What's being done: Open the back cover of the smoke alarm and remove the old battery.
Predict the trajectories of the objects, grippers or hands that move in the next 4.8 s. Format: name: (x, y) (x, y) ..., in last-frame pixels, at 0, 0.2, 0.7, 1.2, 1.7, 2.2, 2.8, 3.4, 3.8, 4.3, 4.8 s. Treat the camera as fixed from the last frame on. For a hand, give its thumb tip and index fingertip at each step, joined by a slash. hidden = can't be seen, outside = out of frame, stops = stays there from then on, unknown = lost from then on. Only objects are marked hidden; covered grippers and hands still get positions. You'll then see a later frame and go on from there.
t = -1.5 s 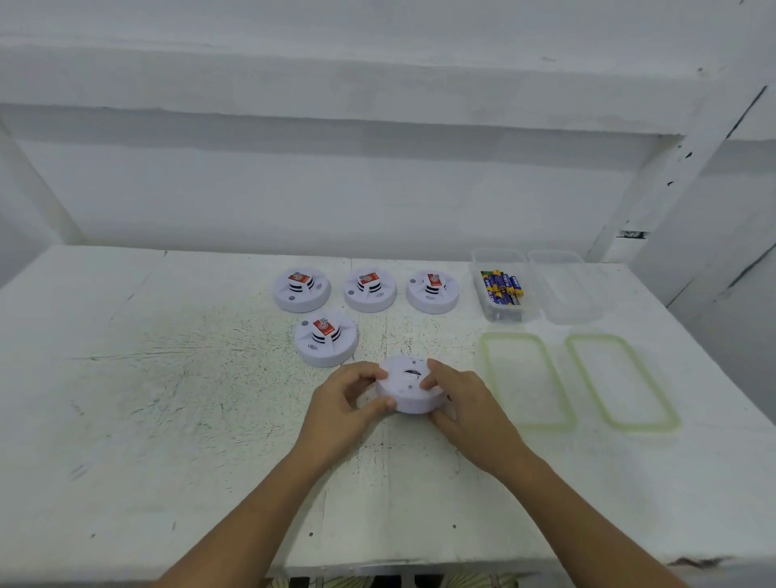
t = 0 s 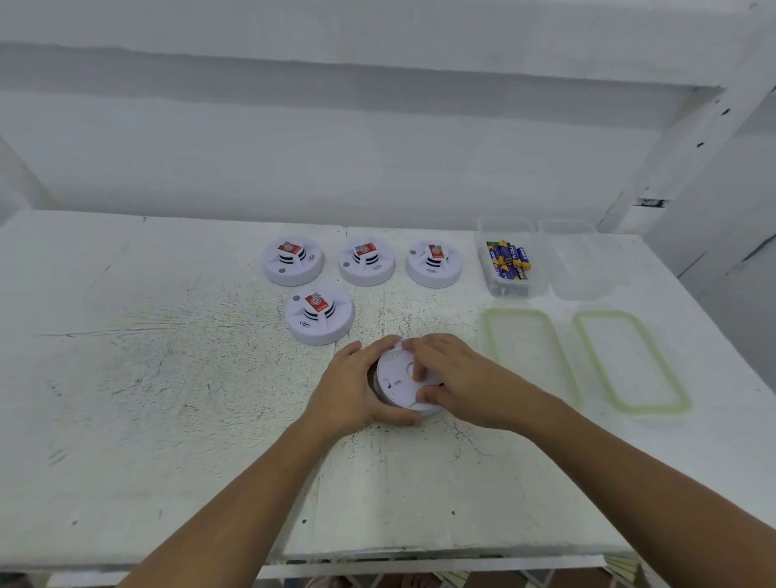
white round smoke alarm: (406, 381) (407, 381) (412, 374) (410, 365) (414, 359) (422, 350) (432, 341) (442, 336) (437, 335) (435, 336) (426, 340)
white plastic back cover: (406, 375) (410, 374) (431, 335) (427, 304) (440, 312) stops
black battery: hidden hidden (418, 355) (418, 355) (418, 355) (422, 321) (578, 232) (569, 247) (563, 248) (554, 250) (554, 250)
left hand: (423, 426)/(401, 339) (422, 427)/(401, 340) (427, 418)/(402, 336) (427, 408)/(402, 337) (434, 394)/(406, 325) (441, 376)/(410, 312) (446, 372)/(420, 315) (467, 353)/(425, 308) (459, 359)/(420, 308) (457, 359)/(415, 315) (456, 367)/(415, 316)
right hand: (415, 388)/(412, 369) (413, 388)/(398, 342) (416, 355)/(440, 325) (433, 300)/(434, 281) (431, 320)/(420, 323) (427, 320)/(433, 317) (554, 229)/(553, 224) (551, 246)/(560, 253) (568, 244)/(565, 247) (473, 293)/(461, 294) (455, 337)/(432, 325)

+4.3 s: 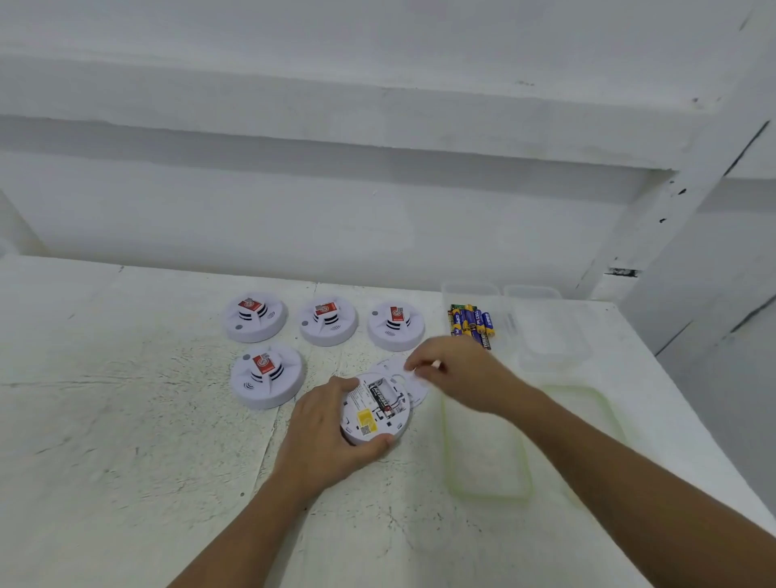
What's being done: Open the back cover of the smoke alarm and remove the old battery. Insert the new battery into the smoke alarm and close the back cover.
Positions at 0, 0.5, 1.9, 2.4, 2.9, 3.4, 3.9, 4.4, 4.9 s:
black battery: (381, 399) (377, 395) (528, 296) (519, 319) stops
blue and yellow battery: hidden hidden hidden hidden hidden hidden (474, 287) (392, 388) (382, 398)
left hand: (394, 437)/(359, 384) (392, 446)/(358, 385) (398, 446)/(359, 384) (400, 445)/(359, 384) (401, 445)/(360, 381) (400, 446)/(360, 378) (397, 446)/(359, 379) (397, 446)/(360, 382) (378, 441)/(355, 377)
right hand: (417, 365)/(406, 365) (400, 410)/(379, 395) (533, 300)/(532, 295) (528, 316)/(525, 321) (537, 293)/(522, 286) (475, 308)/(472, 309) (470, 291)/(474, 278) (387, 390)/(397, 384) (386, 406)/(378, 394)

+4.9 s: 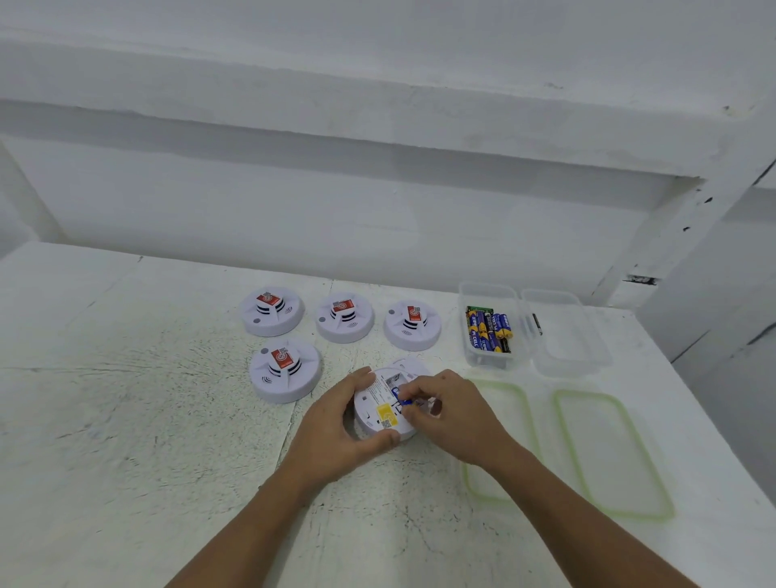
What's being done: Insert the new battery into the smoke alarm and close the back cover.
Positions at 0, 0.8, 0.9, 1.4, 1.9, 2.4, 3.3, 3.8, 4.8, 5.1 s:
blue and yellow battery: hidden hidden hidden hidden hidden hidden (408, 373) (409, 387) stops
right hand: (406, 405)/(398, 393) (410, 399)/(399, 389) (410, 400)/(398, 390) (411, 409)/(396, 405) (428, 341)/(417, 350) (478, 339)/(479, 333) (396, 371)/(400, 358) (397, 382)/(400, 371) (394, 380)/(399, 366) (396, 380)/(399, 374)

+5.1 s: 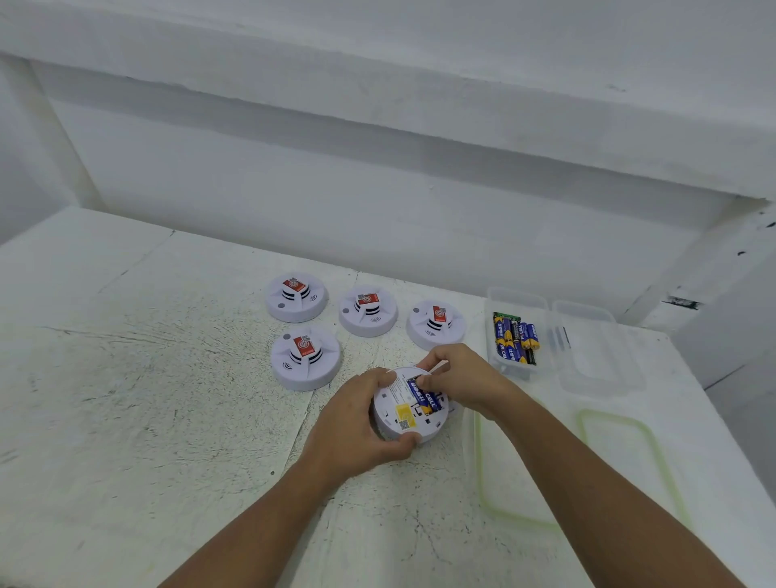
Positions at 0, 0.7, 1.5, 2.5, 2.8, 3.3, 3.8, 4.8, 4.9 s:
white round smoke alarm: (411, 405) (395, 413) (364, 423) (361, 426) (363, 424) (362, 425) (361, 424) (367, 422) (368, 420)
white plastic back cover: hidden (440, 403) (402, 365) (359, 420) (357, 419) (355, 420) (355, 419) (362, 416) (365, 410)
blue and yellow battery: (429, 393) (405, 403) (405, 403) hidden hidden hidden hidden hidden hidden
left hand: (420, 439)/(396, 375) (402, 453)/(381, 390) (368, 469)/(351, 394) (370, 485)/(351, 385) (371, 484)/(362, 393) (367, 477)/(360, 389) (365, 479)/(355, 392) (368, 461)/(352, 396) (363, 432)/(351, 401)
right hand: (416, 380)/(420, 374) (422, 363)/(425, 371) (403, 383)/(418, 385) (387, 428)/(379, 417) (385, 426)/(363, 409) (368, 439)/(355, 407) (366, 437)/(349, 393) (397, 448)/(373, 402) (395, 439)/(380, 400)

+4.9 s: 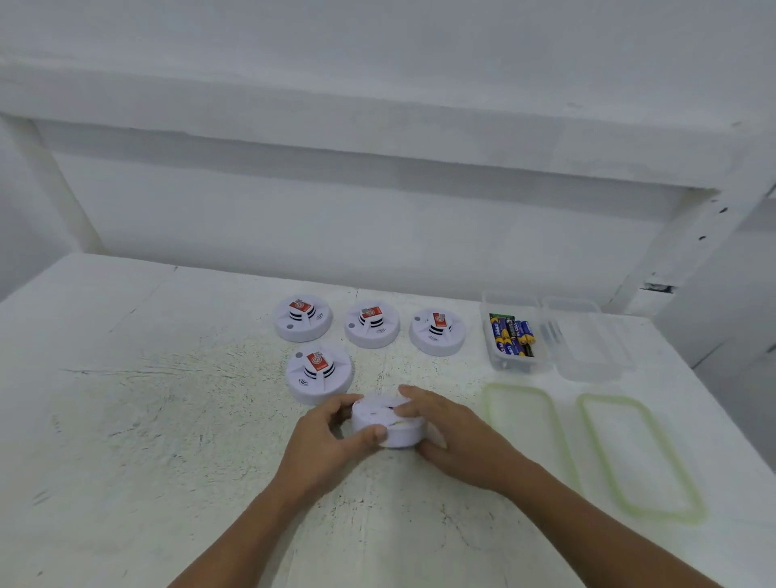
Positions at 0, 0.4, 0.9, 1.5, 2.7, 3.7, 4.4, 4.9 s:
white round smoke alarm: (388, 421) (410, 377) (400, 392) (404, 405) stops
left hand: (387, 431)/(370, 405) (373, 375)/(385, 376) (372, 398)/(376, 382) (377, 403)/(382, 384) stops
right hand: (415, 437)/(396, 402) (433, 370)/(417, 361) (424, 386)/(407, 374) (431, 406)/(414, 397) (428, 411)/(413, 395) stops

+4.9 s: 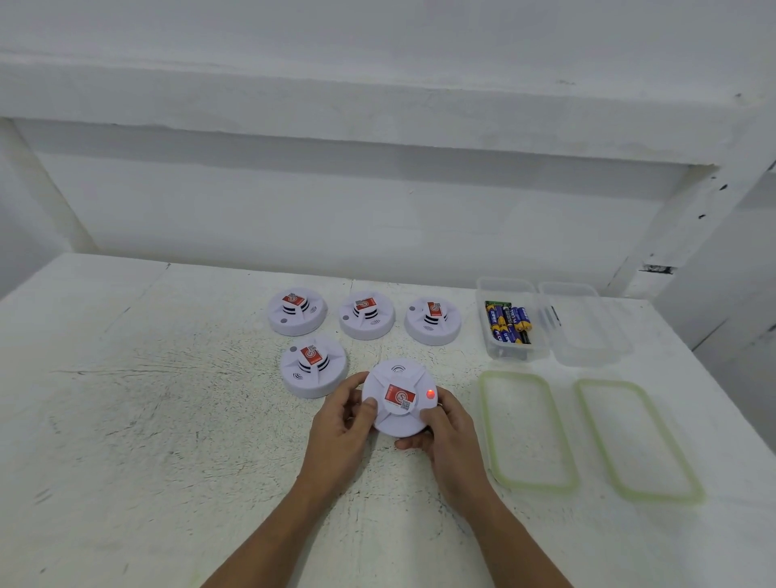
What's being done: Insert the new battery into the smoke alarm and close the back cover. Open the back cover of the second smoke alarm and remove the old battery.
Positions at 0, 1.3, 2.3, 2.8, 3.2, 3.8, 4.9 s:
white round smoke alarm: (400, 396) (411, 365) (405, 369) stops
white round smoke alarm: (313, 365) (313, 365) (310, 363) (309, 364) (352, 416) (395, 455) (365, 447)
left hand: (373, 400)/(378, 378) (399, 376)/(397, 350) (280, 364)/(277, 345) (283, 353)/(279, 344) (331, 392)/(329, 395) (364, 471)/(373, 426) (378, 502)/(369, 401)
right hand: (423, 408)/(409, 388) (430, 361)/(433, 345) (332, 366)/(336, 362) (330, 352)/(338, 348) (364, 405)/(372, 404) (406, 474)/(401, 445) (362, 454)/(367, 437)

